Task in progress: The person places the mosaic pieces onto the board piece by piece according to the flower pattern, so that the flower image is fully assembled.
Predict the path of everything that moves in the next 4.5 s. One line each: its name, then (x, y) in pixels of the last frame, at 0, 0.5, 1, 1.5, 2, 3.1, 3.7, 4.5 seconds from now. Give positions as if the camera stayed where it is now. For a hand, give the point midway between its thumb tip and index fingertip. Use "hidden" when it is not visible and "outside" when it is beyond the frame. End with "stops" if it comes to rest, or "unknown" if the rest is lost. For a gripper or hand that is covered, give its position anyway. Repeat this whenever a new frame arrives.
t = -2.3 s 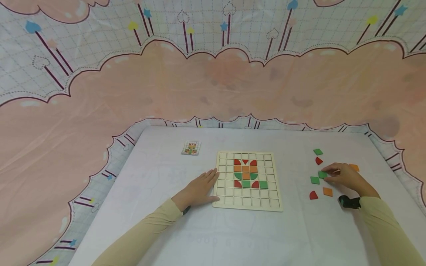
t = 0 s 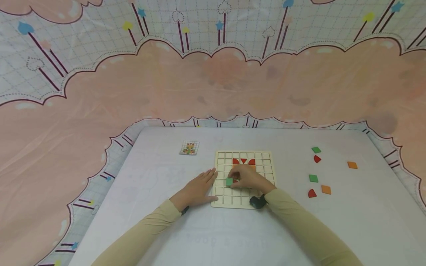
right hand: (225, 184) (224, 184) (224, 184) (226, 183) (227, 181) (283, 170) (306, 176) (307, 180)

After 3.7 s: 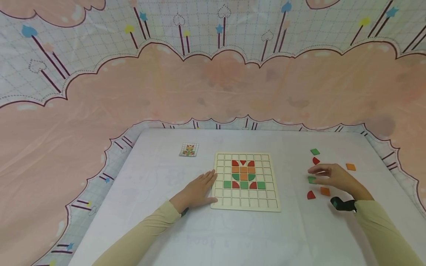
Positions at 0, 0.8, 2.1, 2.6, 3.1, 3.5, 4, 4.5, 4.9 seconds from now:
green square tile: (312, 180) (312, 180) (259, 186) (246, 191) stops
right hand: (305, 177) (306, 182) (255, 187) (241, 192) (240, 193) (241, 194) (255, 186) (291, 181) (309, 188)

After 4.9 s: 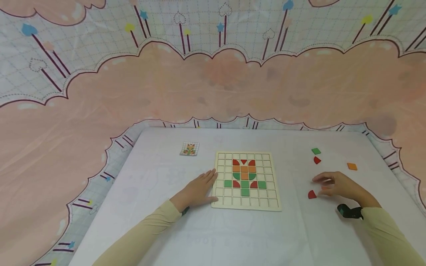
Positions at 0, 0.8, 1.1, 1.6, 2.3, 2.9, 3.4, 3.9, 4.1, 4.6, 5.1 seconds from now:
orange square tile: (326, 189) (326, 188) (325, 187) (303, 179) (262, 187) (254, 192) stops
right hand: (310, 187) (319, 189) (319, 190) (297, 180) (256, 189) (248, 193) (249, 194) (251, 191) (261, 184) (314, 165) (347, 159)

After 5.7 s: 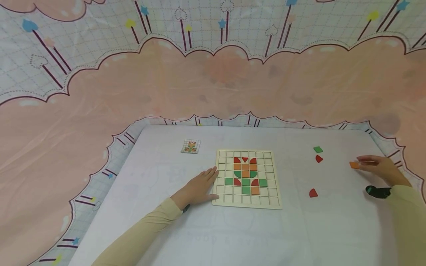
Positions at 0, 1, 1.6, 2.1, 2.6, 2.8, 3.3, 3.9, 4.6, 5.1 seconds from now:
orange square tile: (355, 165) (354, 167) (347, 165) (319, 156) (283, 162) (268, 170) (246, 185) (240, 189) stops
right hand: (351, 162) (348, 169) (341, 167) (315, 158) (280, 164) (263, 170) (239, 186) (232, 190) stops

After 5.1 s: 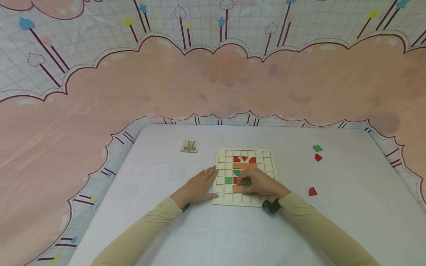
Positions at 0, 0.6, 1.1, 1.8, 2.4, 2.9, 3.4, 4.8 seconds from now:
right hand: (235, 189) (274, 169) (312, 155) (313, 159) (314, 161) (312, 162) (314, 160) (307, 163)

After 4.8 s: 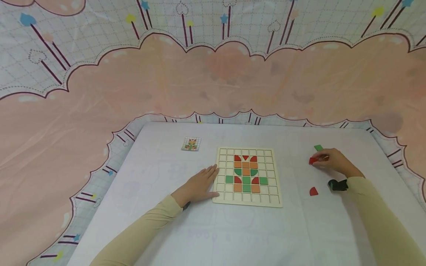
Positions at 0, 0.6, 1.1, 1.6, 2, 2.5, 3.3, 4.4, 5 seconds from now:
red quarter-circle tile: (313, 160) (280, 171) (265, 185) (265, 188) stops
red quarter-circle tile: (313, 191) hidden hidden hidden hidden hidden hidden (311, 188) (305, 176)
right hand: (308, 162) (275, 172) (261, 186) (259, 190) (260, 190) (261, 190) (267, 186) (304, 189) (300, 177)

